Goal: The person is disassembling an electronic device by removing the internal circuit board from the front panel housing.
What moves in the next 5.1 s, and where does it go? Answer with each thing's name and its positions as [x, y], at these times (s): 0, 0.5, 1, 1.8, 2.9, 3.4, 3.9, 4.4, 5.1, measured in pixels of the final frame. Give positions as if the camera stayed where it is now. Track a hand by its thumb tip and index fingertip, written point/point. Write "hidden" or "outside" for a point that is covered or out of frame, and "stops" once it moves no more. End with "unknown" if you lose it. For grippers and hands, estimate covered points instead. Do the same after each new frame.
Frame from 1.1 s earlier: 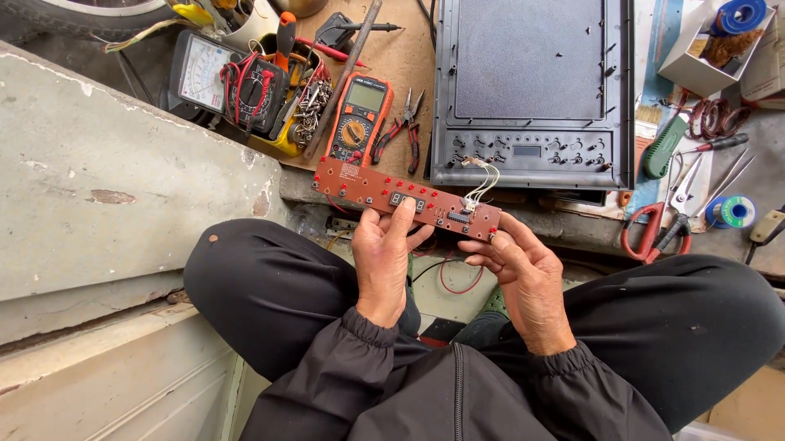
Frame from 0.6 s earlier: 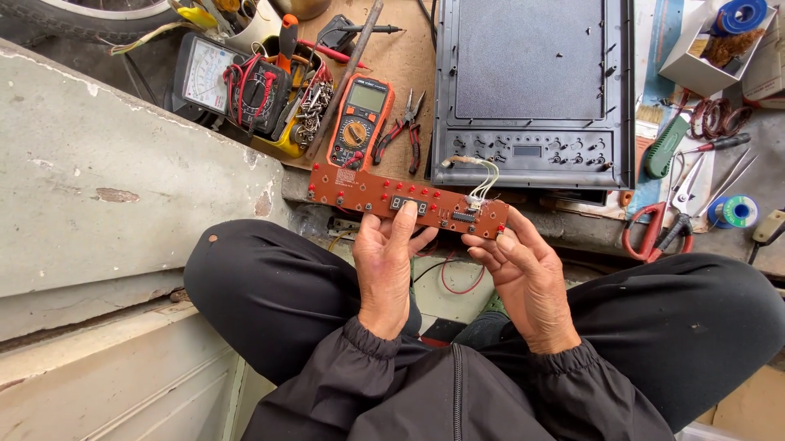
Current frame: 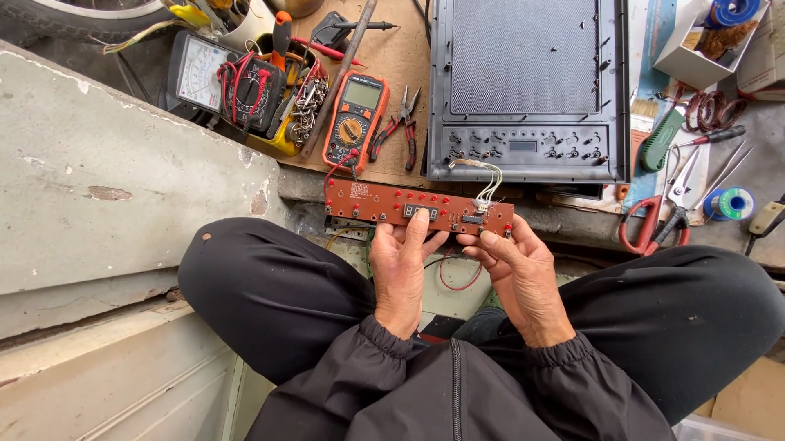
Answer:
long red and green circuit board: [420, 209] [420, 213] [431, 216] [442, 218] [433, 206] [425, 207] [428, 195] [450, 181] [441, 173]
left hand: [423, 219]/[411, 209] [424, 222]/[413, 213] [435, 225]/[423, 214] [446, 228]/[435, 219] [431, 207]/[417, 188] [417, 197]/[413, 197] [463, 211]/[452, 193] [482, 204]/[491, 205] [463, 192]/[459, 187]
right hand: [488, 238]/[493, 208] [488, 237]/[494, 210] [482, 243]/[487, 216] [483, 239]/[498, 221] [523, 217]/[512, 197] [509, 222]/[502, 215] [507, 220]/[501, 215] [515, 237]/[506, 231] [661, 217]/[653, 200]

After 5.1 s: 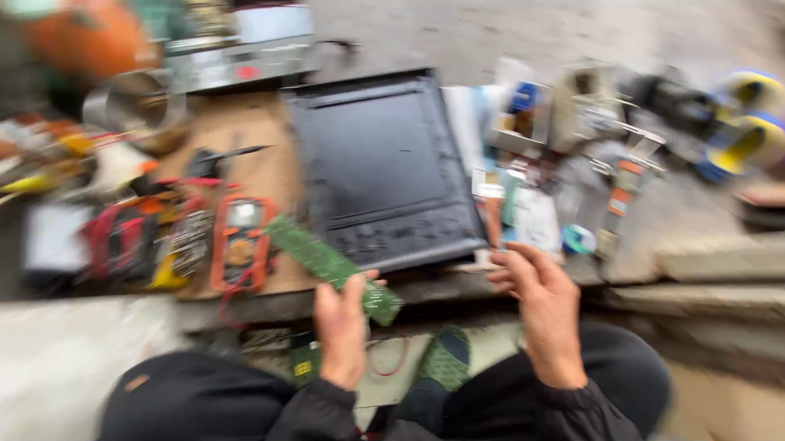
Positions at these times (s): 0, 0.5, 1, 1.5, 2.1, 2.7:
long red and green circuit board: [334, 269] [314, 272] [305, 280] [320, 290] [290, 272] [343, 294]
long rusty metal file: [218, 196] [218, 196] [218, 196] [244, 196] [318, 85] [508, 310]
left hand: [358, 281]/[355, 276] [336, 280]/[330, 270] [330, 285]/[326, 280] [348, 294]/[334, 288] [320, 280]/[315, 269] [359, 315]/[353, 291]
right hand: [512, 260]/[504, 245] [352, 249]/[347, 224] [257, 168]/[260, 169] [242, 162]/[245, 168] [330, 76]/[331, 83] [535, 259]/[530, 260]

